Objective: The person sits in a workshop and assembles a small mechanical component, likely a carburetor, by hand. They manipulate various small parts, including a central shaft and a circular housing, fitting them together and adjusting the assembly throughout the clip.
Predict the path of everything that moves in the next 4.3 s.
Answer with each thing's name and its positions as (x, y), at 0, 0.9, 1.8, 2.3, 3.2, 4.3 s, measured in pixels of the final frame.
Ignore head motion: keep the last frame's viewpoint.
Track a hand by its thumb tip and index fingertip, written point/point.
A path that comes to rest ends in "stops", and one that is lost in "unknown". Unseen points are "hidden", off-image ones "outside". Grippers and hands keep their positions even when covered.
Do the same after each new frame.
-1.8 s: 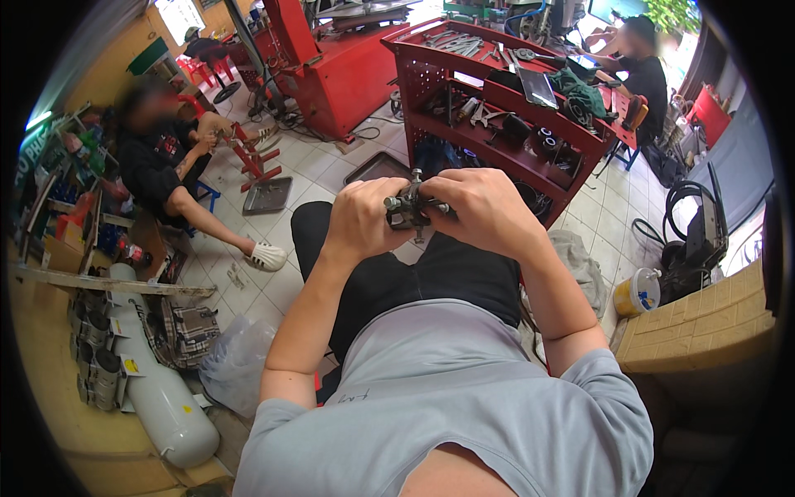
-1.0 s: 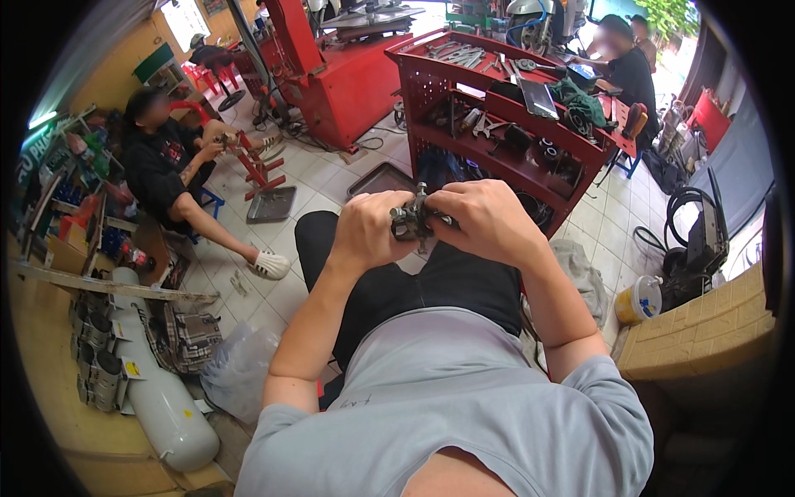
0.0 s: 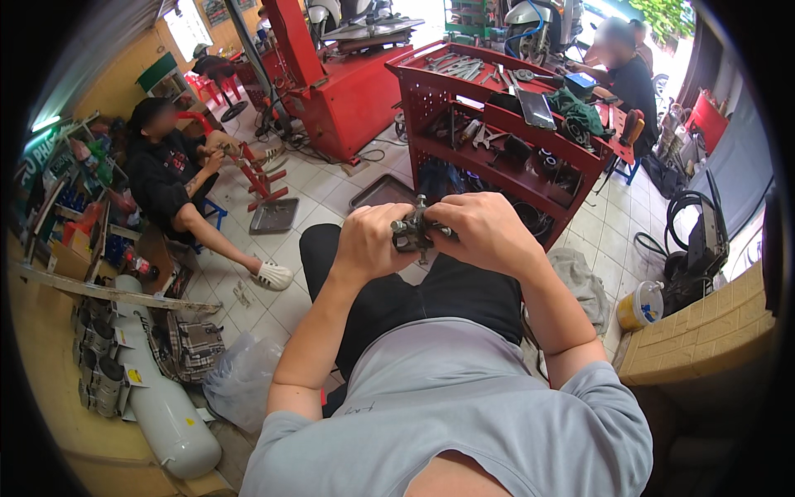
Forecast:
small metal carburetor-like assembly with shaft: (414, 231) (413, 230) (412, 227) (411, 223) (406, 192) (397, 194)
left hand: (416, 244)/(410, 211) (417, 245)/(409, 210) (413, 242)/(407, 205) (412, 238)/(406, 204) (413, 203)/(406, 187) (395, 207)/(392, 188)
right hand: (438, 238)/(434, 220) (440, 235)/(435, 217) (444, 229)/(433, 216) (442, 220)/(432, 211) (416, 180)/(413, 182) (411, 186)/(407, 186)

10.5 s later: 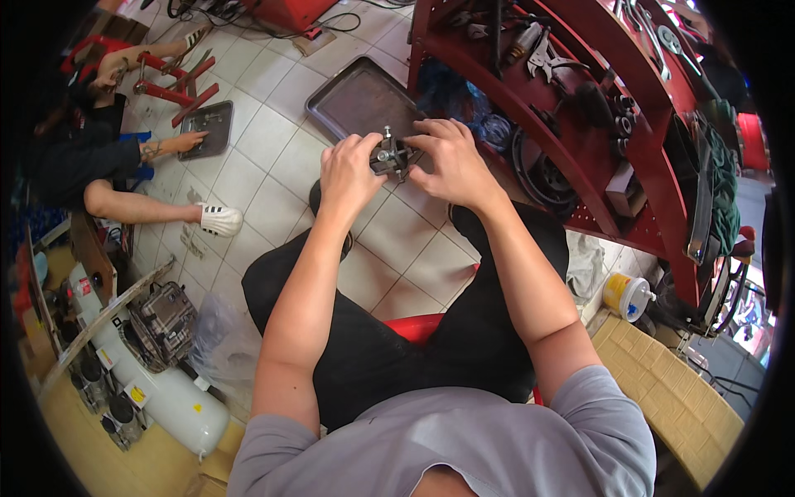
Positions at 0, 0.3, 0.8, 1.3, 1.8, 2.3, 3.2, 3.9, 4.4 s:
right hand: (416, 165)/(413, 145) (412, 167)/(409, 149) (504, 97)/(423, 86) (551, 100)/(432, 76) (555, 103)/(433, 75) (566, 111)/(437, 73) (405, 166)/(406, 140) stops

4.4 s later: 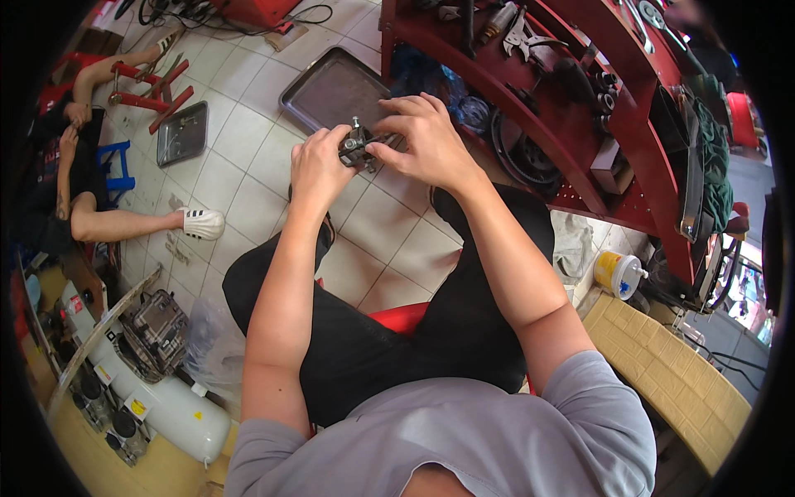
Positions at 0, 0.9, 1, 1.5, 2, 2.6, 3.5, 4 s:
right hand: (376, 155)/(382, 129) (382, 153)/(386, 126) (381, 151)/(385, 122) (378, 156)/(380, 124) (389, 110)/(378, 102) (400, 93)/(387, 101) (398, 98)/(388, 103) (408, 85)/(389, 95)

